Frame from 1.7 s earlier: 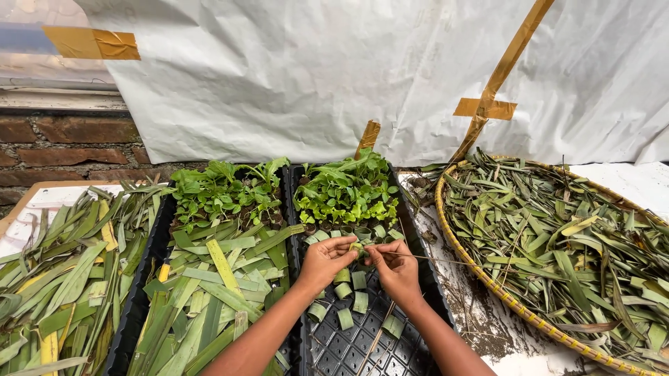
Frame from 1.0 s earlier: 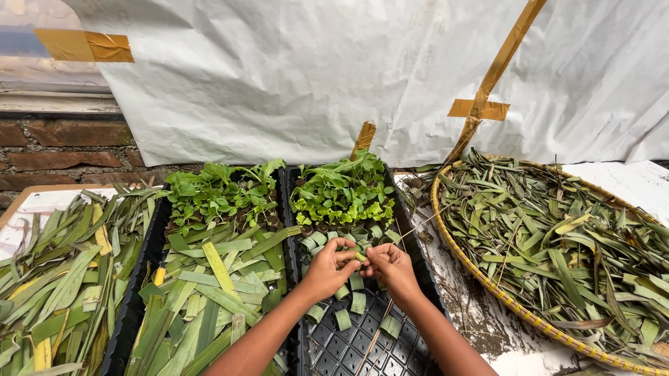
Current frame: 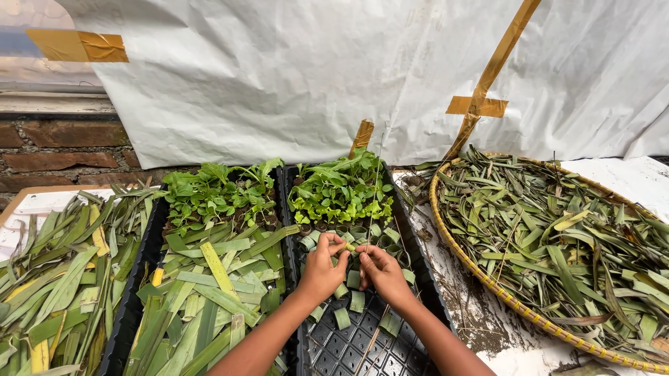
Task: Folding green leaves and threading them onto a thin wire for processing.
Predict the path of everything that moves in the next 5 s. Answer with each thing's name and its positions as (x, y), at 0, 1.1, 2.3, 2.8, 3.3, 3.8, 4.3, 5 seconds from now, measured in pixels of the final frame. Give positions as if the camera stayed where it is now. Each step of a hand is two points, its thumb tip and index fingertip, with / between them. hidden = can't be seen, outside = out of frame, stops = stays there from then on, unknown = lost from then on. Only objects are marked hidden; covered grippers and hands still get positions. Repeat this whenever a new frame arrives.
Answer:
thin wire-like stick: (373, 204) (397, 225) (426, 273) (425, 274) (411, 309) (425, 272) (419, 295) (418, 297)
right hand: (364, 254)/(356, 251) (395, 235)/(393, 231) (372, 251)/(360, 242) (360, 260)/(360, 250) (357, 261)/(359, 257) (360, 253)/(363, 254) (354, 259)/(358, 260) (360, 256)/(361, 258)

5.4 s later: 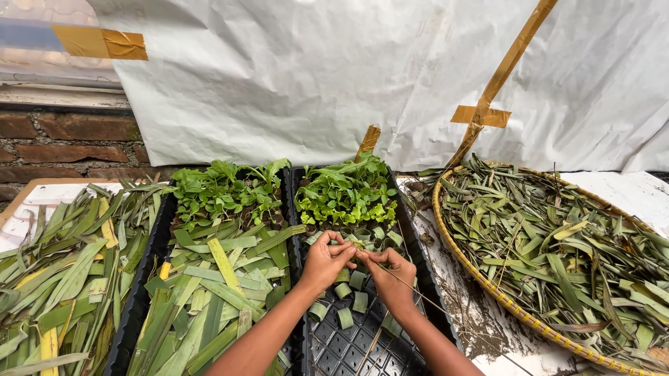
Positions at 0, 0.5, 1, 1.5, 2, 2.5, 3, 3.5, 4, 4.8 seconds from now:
thin wire-like stick: (420, 295) (376, 310) (410, 316) (425, 297) (437, 274) (425, 303) (432, 297) (430, 275) (424, 301) (430, 270)

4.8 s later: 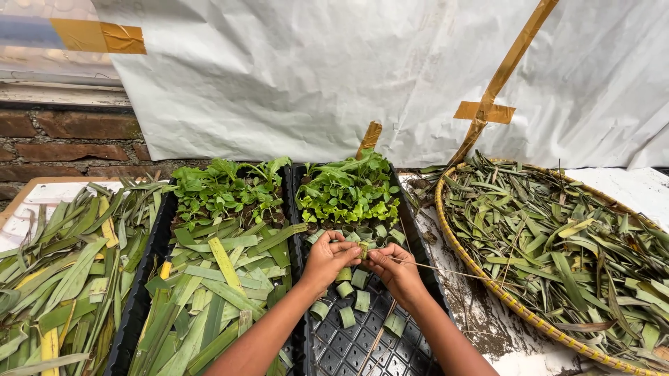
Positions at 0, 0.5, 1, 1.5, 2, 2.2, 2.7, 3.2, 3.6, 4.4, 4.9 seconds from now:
thin wire-like stick: (434, 268) (435, 246) (434, 255) (434, 254) (433, 252) (434, 250) (433, 252) (434, 248) (434, 246) (434, 254) (433, 254)
left hand: (358, 249)/(343, 240) (359, 250)/(348, 241) (359, 253)/(349, 243) (360, 254)/(352, 246) (358, 254)/(349, 247) (359, 253)/(348, 247) (361, 258)/(350, 245) (362, 257)/(355, 246) (363, 256)/(358, 241) (357, 250)/(347, 241) (358, 253)/(348, 240)

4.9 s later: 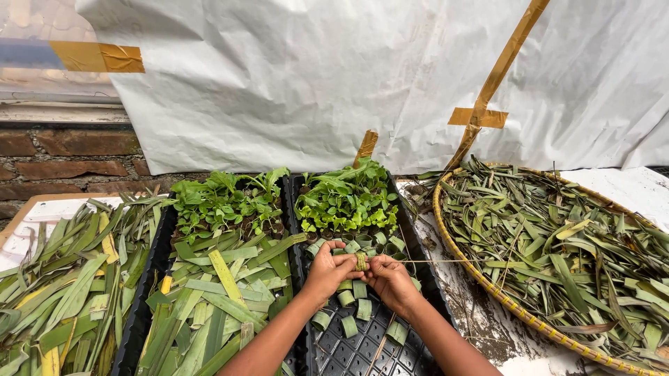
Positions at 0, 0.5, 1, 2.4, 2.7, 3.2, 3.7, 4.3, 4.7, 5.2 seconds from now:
thin wire-like stick: (431, 261) (432, 258) (429, 261) (432, 256) (425, 238) (426, 245) (409, 233) (430, 254) stops
right hand: (371, 262)/(368, 262) (367, 263)/(371, 268) (365, 261)/(367, 257) (375, 255)/(375, 250) (380, 257)/(374, 252) (374, 254)/(375, 273) (378, 257)/(368, 260) (373, 253)/(371, 266) (372, 254)/(381, 272) (374, 254)/(375, 271)

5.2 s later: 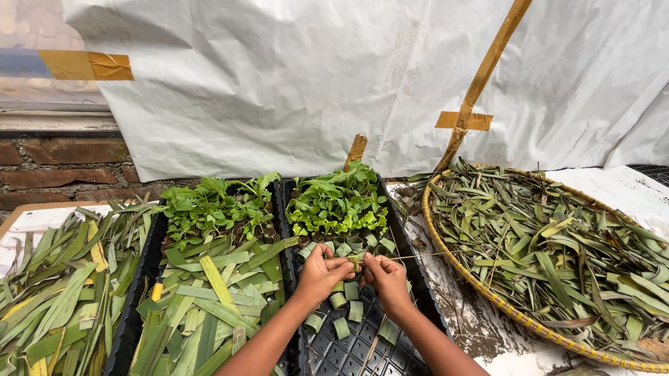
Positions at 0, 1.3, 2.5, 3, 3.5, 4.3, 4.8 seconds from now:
thin wire-like stick: (420, 256) (416, 249) (400, 238) (395, 250) (372, 251) (350, 212) (361, 216)
left hand: (350, 266)/(332, 258) (349, 267)/(330, 263) (348, 265)/(328, 264) (343, 258)/(334, 253) (343, 252)/(334, 250) (351, 270)/(352, 254) (350, 267)/(352, 253)
right hand: (366, 255)/(368, 273) (364, 261)/(362, 247) (364, 261)/(365, 250) (368, 269)/(359, 256) (356, 272)/(351, 259) (343, 287)/(344, 258) (346, 280)/(347, 256)

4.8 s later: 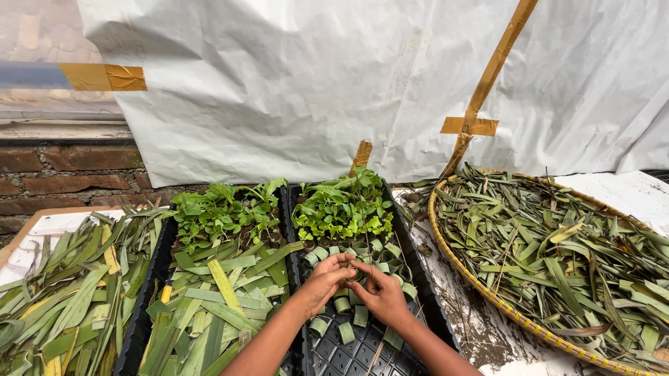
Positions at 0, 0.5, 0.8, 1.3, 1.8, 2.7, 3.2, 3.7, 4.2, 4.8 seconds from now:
rolled green leaf ring: (353, 273) (357, 269) (360, 271) (362, 267) (362, 273) stops
thin wire-like stick: (365, 221) (369, 214) (362, 218) (377, 213) (363, 220) (354, 219) (359, 220) (356, 219) (353, 221) (352, 224)
left hand: (354, 273)/(356, 259) (352, 274)/(356, 254) (351, 276)/(355, 256) (355, 268)/(356, 261) (358, 271)/(354, 257) (226, 279)/(211, 266) (219, 279)/(217, 247) (237, 265)/(235, 243) (222, 260)/(228, 237) (270, 257)/(269, 237)
right hand: (350, 286)/(351, 262) (354, 281)/(356, 257) (357, 281)/(358, 262) (360, 279)/(362, 259) (357, 286)/(356, 267) (361, 276)/(365, 265) (361, 276)/(365, 264) (362, 277)/(366, 265) stops

